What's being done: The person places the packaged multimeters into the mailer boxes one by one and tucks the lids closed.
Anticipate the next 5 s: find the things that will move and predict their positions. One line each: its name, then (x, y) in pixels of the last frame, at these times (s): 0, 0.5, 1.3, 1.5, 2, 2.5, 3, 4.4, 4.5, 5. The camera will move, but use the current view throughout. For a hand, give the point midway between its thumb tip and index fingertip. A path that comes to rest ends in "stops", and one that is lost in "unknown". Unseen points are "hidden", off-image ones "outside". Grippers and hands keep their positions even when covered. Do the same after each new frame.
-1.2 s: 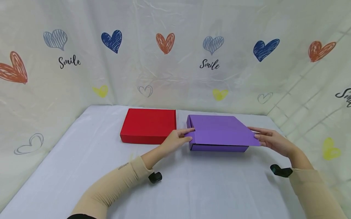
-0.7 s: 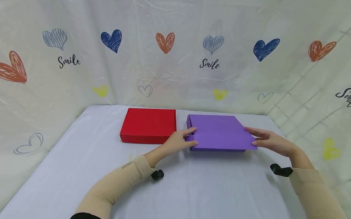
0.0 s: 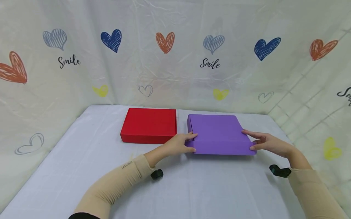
left hand: (201, 142) (200, 143) (194, 152) (194, 151) (196, 150) (195, 151) (196, 151) (199, 154) (199, 154) (199, 157)

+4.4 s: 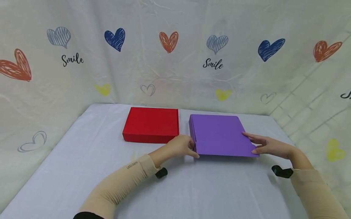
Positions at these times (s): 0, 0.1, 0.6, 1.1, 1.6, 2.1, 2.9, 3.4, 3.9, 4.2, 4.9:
left hand: (201, 154) (201, 154) (202, 157) (201, 154) (200, 148) (202, 145) (209, 142) (209, 142) unknown
right hand: (253, 143) (253, 143) (253, 143) (253, 143) (253, 143) (252, 143) (255, 145) (258, 153) (257, 155) stops

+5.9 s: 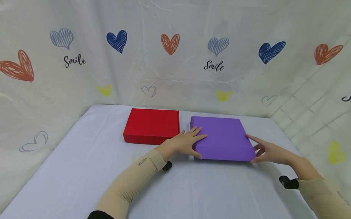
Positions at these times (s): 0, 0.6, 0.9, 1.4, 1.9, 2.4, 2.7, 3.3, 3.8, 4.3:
right hand: (255, 148) (251, 148) (249, 147) (247, 145) stops

